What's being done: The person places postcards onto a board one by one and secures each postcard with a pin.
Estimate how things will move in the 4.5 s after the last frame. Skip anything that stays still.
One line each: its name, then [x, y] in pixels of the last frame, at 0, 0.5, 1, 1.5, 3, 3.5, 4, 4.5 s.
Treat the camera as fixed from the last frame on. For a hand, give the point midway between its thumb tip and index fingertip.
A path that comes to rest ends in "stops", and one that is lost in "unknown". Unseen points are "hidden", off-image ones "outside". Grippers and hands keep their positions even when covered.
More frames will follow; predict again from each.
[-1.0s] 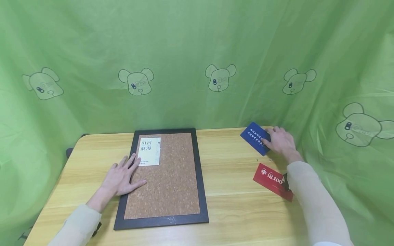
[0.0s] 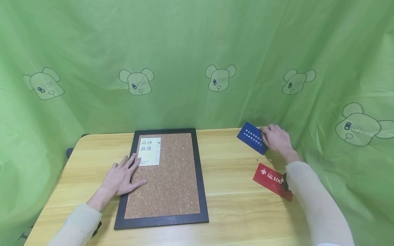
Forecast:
blue postcard with white text: [254, 139] [254, 138] [254, 138] [253, 137] [242, 136] [237, 137] [230, 137] [224, 137]
right hand: [270, 131] [270, 132] [268, 131] [267, 130] [254, 129] [249, 130] [242, 130] [236, 130]

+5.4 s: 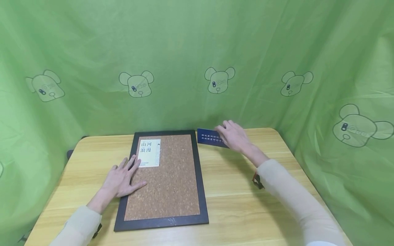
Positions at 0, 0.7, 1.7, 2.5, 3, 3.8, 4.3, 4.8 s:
blue postcard with white text: [214, 138] [205, 140] [197, 144] [191, 147] [186, 151] [180, 153] [177, 154] [176, 155]
right hand: [227, 131] [218, 132] [209, 135] [203, 138] [198, 140] [192, 142] [190, 143] [188, 144]

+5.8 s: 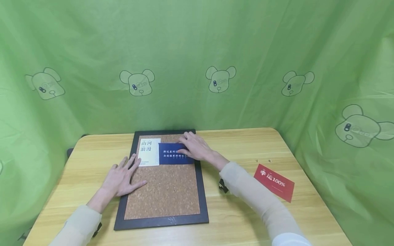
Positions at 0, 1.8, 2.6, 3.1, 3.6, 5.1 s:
right hand: [187, 147] [187, 146] [187, 147] [187, 147] [187, 148] [190, 155]

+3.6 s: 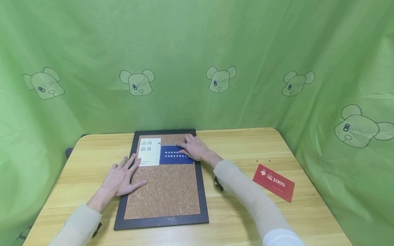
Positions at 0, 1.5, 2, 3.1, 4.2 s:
right hand: [187, 148] [190, 155] stops

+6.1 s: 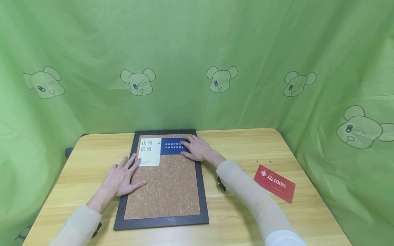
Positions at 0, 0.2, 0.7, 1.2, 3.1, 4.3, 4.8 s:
right hand: [190, 147] [190, 146] [194, 144] [202, 143] [240, 148] [259, 156] [265, 159]

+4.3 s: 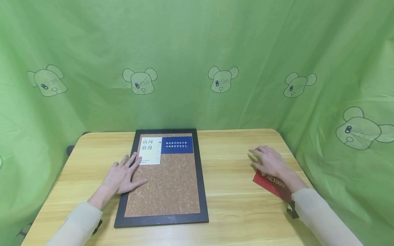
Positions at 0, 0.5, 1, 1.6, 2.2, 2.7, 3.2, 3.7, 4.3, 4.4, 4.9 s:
small metal pin: [258, 161] [258, 161] [258, 161] [257, 161] [256, 161] [250, 160] [245, 159] [237, 160] [225, 157] [223, 156] [216, 153]
right hand: [259, 156] [265, 159] [266, 161] [267, 161] [265, 161] [260, 159] [255, 157] [247, 155] [235, 153] [233, 152] [226, 150]

